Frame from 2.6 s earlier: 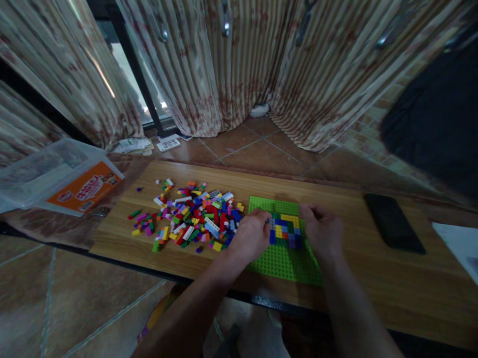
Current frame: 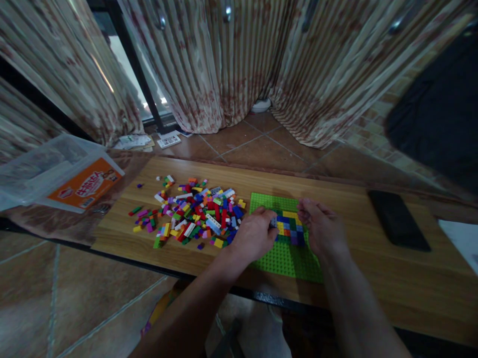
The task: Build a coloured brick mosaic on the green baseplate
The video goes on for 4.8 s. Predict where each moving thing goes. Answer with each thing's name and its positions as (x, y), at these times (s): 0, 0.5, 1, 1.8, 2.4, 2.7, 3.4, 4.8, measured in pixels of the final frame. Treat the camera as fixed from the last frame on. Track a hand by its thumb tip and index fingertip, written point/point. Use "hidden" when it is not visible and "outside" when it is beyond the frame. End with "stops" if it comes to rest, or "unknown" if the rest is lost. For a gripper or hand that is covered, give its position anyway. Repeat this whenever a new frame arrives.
left hand: (273, 229)/(278, 221) (274, 229)/(278, 221) (274, 229)/(278, 221) (273, 228)/(278, 220) (274, 229)/(278, 220) (274, 229)/(277, 220) (274, 229)/(278, 220) (254, 202)/(260, 200)
right hand: (302, 198)/(302, 204) (301, 199)/(301, 203) (298, 199)/(299, 203) (297, 201)/(297, 203) (295, 202)/(293, 204) (294, 202)/(292, 205) (293, 202)/(291, 205) (276, 208)/(272, 211)

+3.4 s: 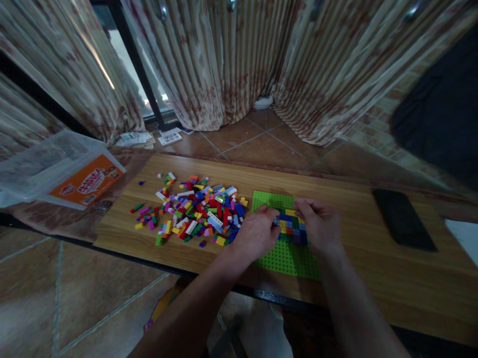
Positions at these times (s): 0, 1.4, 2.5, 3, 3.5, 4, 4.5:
left hand: (277, 227)/(280, 218) (256, 200)/(263, 198) (235, 201)/(247, 194) (233, 207)/(240, 209) (215, 189)/(223, 188) (224, 194)/(232, 192) (239, 198)/(242, 202)
right hand: (297, 200)/(294, 203) (279, 206)/(275, 209) (249, 214)/(244, 210) (246, 217)/(241, 216) (241, 221)/(236, 215) (244, 208)/(245, 201) (239, 206)/(238, 202)

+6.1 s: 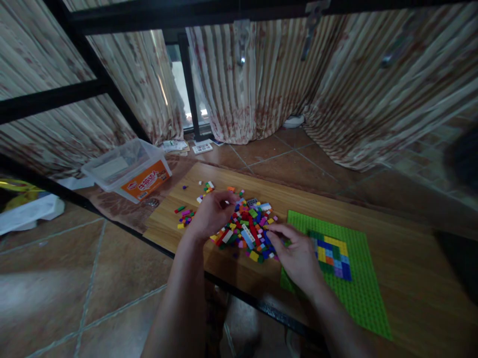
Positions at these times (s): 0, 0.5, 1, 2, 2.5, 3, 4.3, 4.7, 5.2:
dark blue brick: hidden hidden hidden hidden hidden hidden (275, 233) (273, 235) (287, 226)
left hand: (236, 207)/(242, 204) (241, 205)/(248, 204) (252, 203)/(256, 198) (260, 208)/(263, 210) (258, 210)/(261, 213) (252, 205)/(255, 203) (269, 215)/(271, 216) (264, 223)/(267, 220) (261, 218)/(265, 213)
right hand: (269, 233)/(264, 229) (247, 239)/(248, 238) (264, 231)/(261, 232) (286, 225)/(282, 226) (287, 225)/(281, 226) (288, 226)/(282, 228) (293, 229)/(288, 225) (270, 240)/(271, 232) (292, 231)/(287, 223)

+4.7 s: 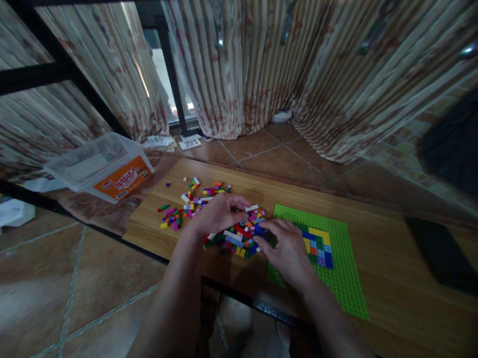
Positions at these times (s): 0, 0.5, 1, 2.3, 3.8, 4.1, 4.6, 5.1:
dark blue brick: (259, 230) (272, 221) (310, 220) (300, 229) (300, 229) (300, 228) (302, 227) (304, 227)
small pale blue brick: hidden hidden hidden (279, 236) (279, 233) (285, 229) (303, 228) (315, 228)
left hand: (250, 218)/(253, 215) (247, 214)/(251, 209) (267, 223)/(277, 218) (280, 230)/(286, 231) (278, 229)/(284, 230) (279, 228)/(290, 228) (301, 230)/(316, 227) (295, 228)/(300, 212)
right hand: (257, 235)/(257, 227) (277, 226)/(272, 217) (313, 224)/(311, 218) (296, 234)/(297, 224) (296, 234)/(296, 225) (297, 234)/(298, 222) (308, 231)/(301, 223) (321, 230)/(317, 222)

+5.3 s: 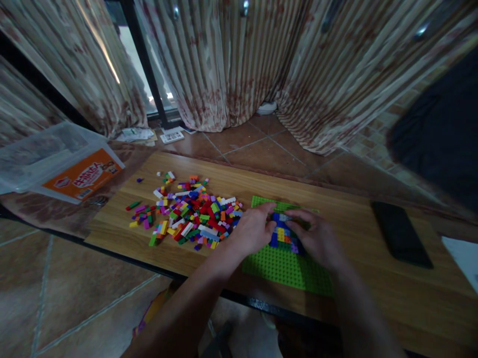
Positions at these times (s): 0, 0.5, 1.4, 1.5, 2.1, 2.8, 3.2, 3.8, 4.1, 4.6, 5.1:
left hand: (272, 223)/(278, 206) (272, 225)/(279, 208) (278, 226)/(287, 217) stops

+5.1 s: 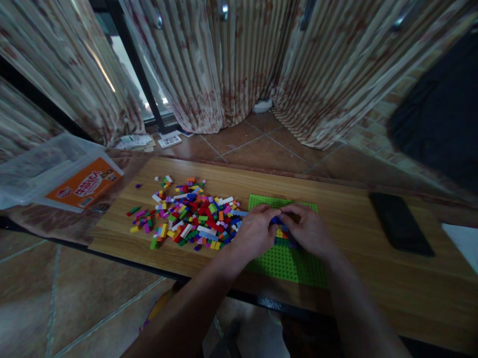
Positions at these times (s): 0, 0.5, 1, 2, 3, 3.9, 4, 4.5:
left hand: (274, 225)/(283, 215) (274, 229)/(279, 208) (282, 239)/(286, 219) stops
right hand: (280, 214)/(277, 215) (293, 209)/(290, 216) (295, 216)/(292, 216) (295, 216)/(292, 216) (286, 216)/(287, 216) stops

